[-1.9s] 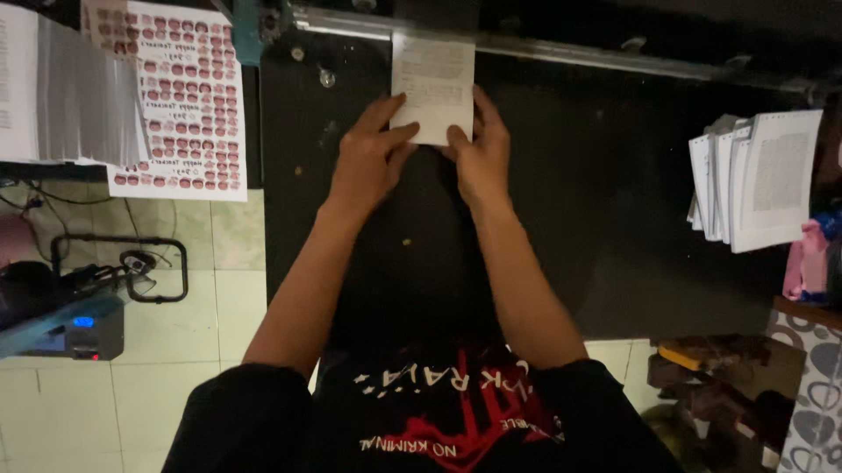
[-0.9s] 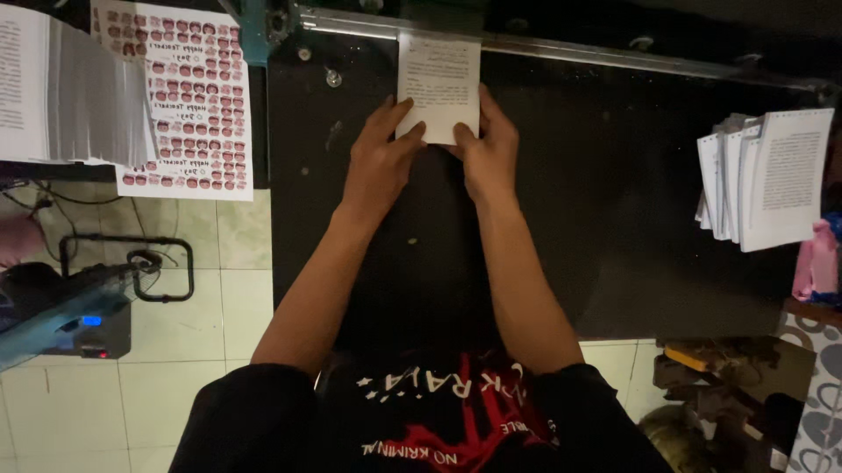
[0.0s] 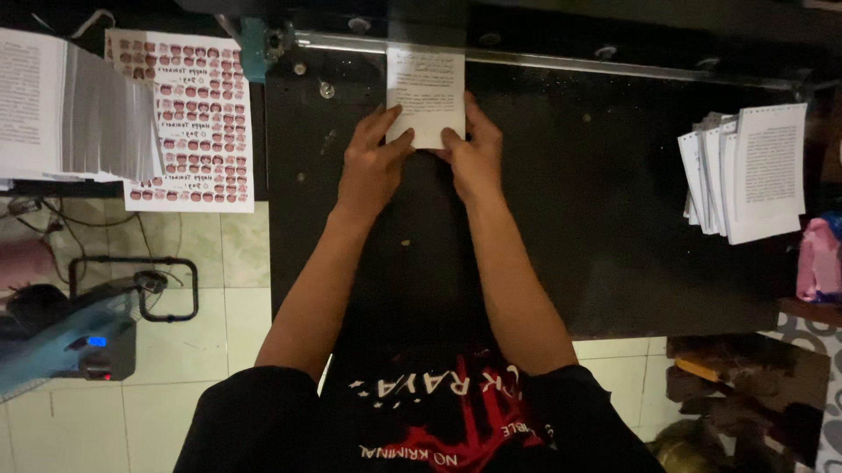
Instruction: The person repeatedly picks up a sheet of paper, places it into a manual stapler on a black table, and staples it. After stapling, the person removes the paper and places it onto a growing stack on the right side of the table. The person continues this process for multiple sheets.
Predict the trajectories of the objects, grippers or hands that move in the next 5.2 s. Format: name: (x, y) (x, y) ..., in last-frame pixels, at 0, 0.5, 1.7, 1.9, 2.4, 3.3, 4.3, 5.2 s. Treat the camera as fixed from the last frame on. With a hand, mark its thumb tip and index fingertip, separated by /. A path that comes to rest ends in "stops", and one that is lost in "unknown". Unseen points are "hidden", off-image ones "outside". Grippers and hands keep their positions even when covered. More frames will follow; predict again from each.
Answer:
small bundle of printed white pages: (425, 95) (445, 135) (771, 165) stops
small bundle of printed white pages: (22, 101) (22, 101) (22, 101) (22, 101) (22, 101) (76, 98) (470, 206) (469, 227)
left hand: (410, 142)/(411, 133) (425, 161)/(394, 135) (577, 186)/(573, 180) (488, 179)/(486, 178) (39, 176)/(45, 172) outside (435, 234)/(448, 192) (493, 237)/(479, 234)
right hand: (441, 127)/(466, 89) (474, 186)/(499, 141) (769, 237)/(770, 215) (676, 232)/(670, 217) (184, 223)/(166, 194) (62, 191)/(57, 133) (471, 239)/(477, 218) (495, 237)/(496, 229)

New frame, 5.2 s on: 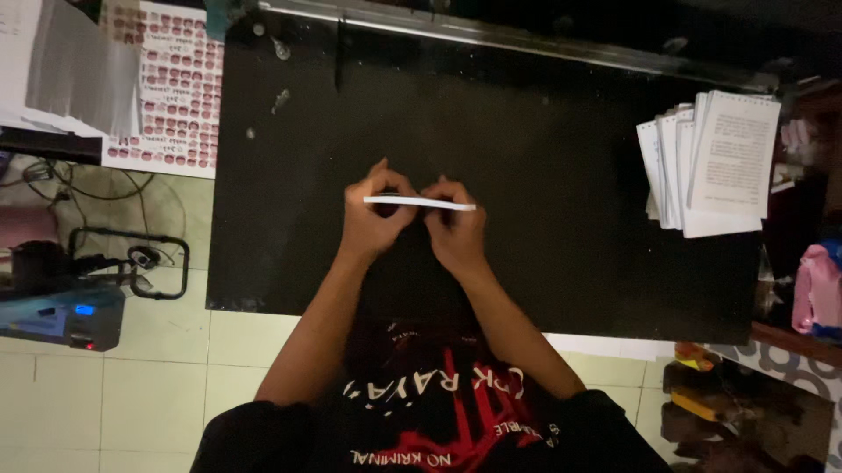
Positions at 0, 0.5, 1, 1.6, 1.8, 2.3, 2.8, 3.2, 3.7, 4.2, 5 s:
small bundle of printed white pages: (420, 202) (395, 142) (380, 96) (376, 61) (377, 62) (378, 62) (381, 62) (382, 61) (378, 63) (487, 138) (752, 158)
left hand: (420, 199)/(407, 196) (403, 182)/(398, 174) (364, 127)/(331, 93) (358, 116)/(348, 91) (354, 109)/(355, 98) (352, 105)/(354, 94) (354, 109)/(356, 96) (353, 107)/(356, 96) (355, 115)/(341, 87) (484, 141)/(485, 123) (596, 176)/(591, 163)
right hand: (429, 203)/(427, 193) (426, 199)/(456, 162) (402, 140)/(425, 105) (390, 93)/(414, 60) (391, 98)/(412, 64) (392, 95)/(415, 60) (387, 88)/(412, 54) (390, 93)/(416, 60) (392, 101)/(418, 66) (511, 193)/(542, 159) (773, 223)/(763, 219)

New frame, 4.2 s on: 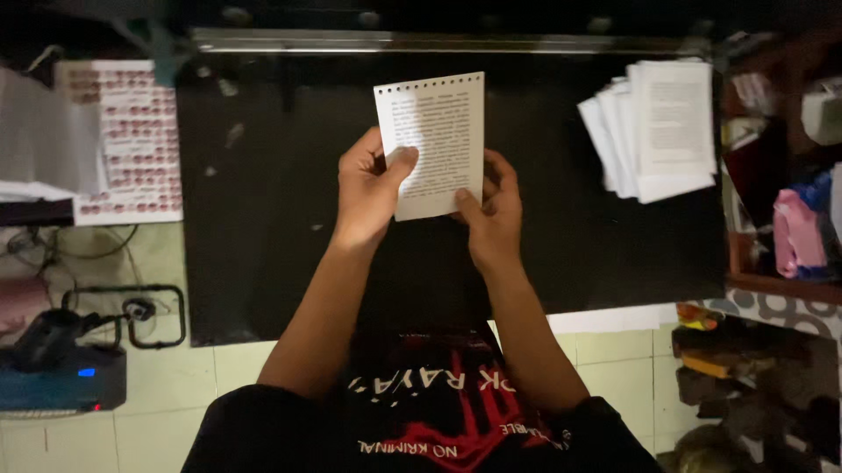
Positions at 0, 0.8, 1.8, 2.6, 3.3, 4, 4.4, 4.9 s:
small bundle of printed white pages: (433, 145) (687, 119) stops
page bundle with table of contents: outside outside outside outside outside (211, 130) (400, 190) (393, 192)
left hand: (420, 149)/(418, 133) (537, 164)/(532, 153) outside outside outside (134, 182)/(119, 142) (365, 200)/(363, 189) (381, 197)/(374, 189)
right hand: (462, 193)/(485, 157) (711, 181)/(702, 179) (108, 220)/(90, 197) outside outside (210, 175)/(207, 140) (394, 206)/(393, 187) (410, 202)/(406, 188)

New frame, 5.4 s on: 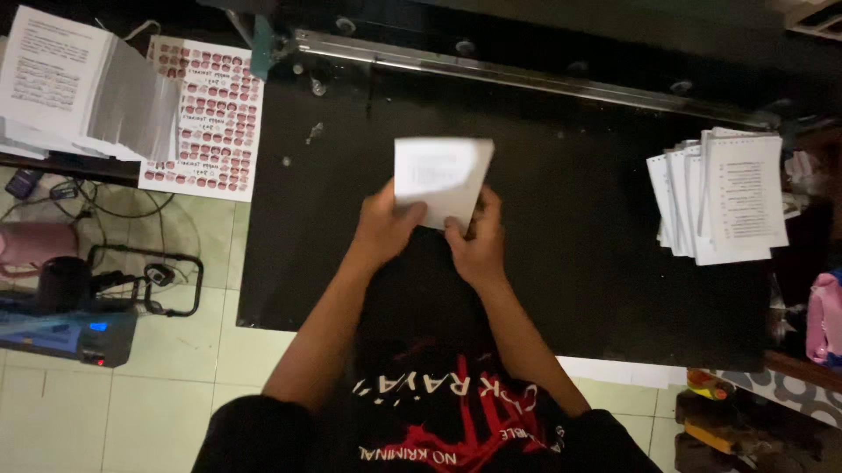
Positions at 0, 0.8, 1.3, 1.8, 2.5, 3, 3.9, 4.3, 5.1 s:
page bundle with table of contents: (441, 180) (412, 107) (415, 100) (417, 102) (425, 129) (599, 199) (755, 189) stops
page bundle with Arabic text: (55, 74) (55, 74) (55, 74) (55, 74) (55, 74) (55, 74) (55, 74) (55, 74) (73, 78)
left hand: (424, 202)/(417, 185) (332, 140)/(303, 125) (344, 145)/(317, 126) (345, 148)/(320, 129) (379, 158)/(361, 144) (601, 213)/(608, 201) (441, 177)/(443, 179) (146, 139)/(146, 141) (14, 77)/(17, 73)
right hand: (452, 218)/(473, 188) (424, 142)/(447, 114) (422, 132)/(446, 102) (425, 134)/(449, 105) (443, 174)/(473, 139) (606, 257)/(614, 228) (674, 236)/(680, 210) (280, 191)/(264, 176) (50, 153)/(81, 101)

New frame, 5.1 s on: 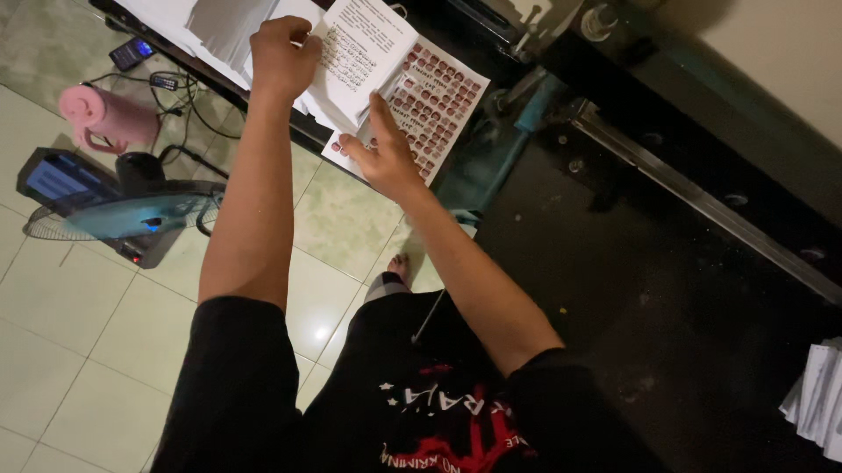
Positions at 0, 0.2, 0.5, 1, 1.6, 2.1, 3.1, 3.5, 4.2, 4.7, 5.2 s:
page bundle with Arabic text: (358, 56) (362, 52) (360, 51) (356, 42) (611, 229) (667, 347) (683, 360) (687, 325) (675, 255) (671, 215) (675, 215)
left hand: (313, 36)/(313, 31) (314, 38)/(317, 34) (309, 38)/(314, 29) (296, 30)/(303, 19) (561, 249)/(570, 240) (664, 354)/(662, 342) (665, 359)/(662, 355) (652, 340)/(655, 328) (641, 251)/(627, 227) (599, 223)/(585, 210) (612, 230)/(591, 215)
right hand: (343, 137)/(376, 92) (348, 132)/(374, 85) (345, 133)/(365, 86) (364, 132)/(405, 84) (591, 263)/(603, 241) (637, 354)/(660, 336) (646, 349)/(655, 348) (658, 353)/(691, 333) (655, 292)/(681, 273) (654, 245)/(682, 226) (655, 245)/(685, 225)

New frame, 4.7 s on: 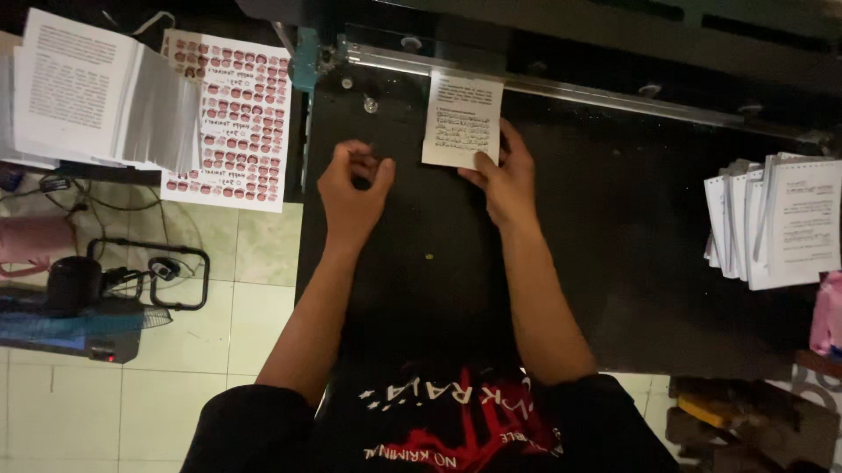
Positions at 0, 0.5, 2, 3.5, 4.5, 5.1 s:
page bundle with Arabic text: (463, 117) (460, 115) (661, 355) (816, 273) hidden hidden
left hand: (387, 160)/(368, 153) (402, 162)/(378, 155) (573, 328)/(637, 276) (248, 179)/(255, 195) (22, 99)/(19, 92) outside
right hand: (478, 153)/(503, 120) (477, 153)/(503, 118) (589, 306)/(602, 251) (418, 255)/(409, 248) (82, 181)/(101, 117) (100, 167)/(125, 95)

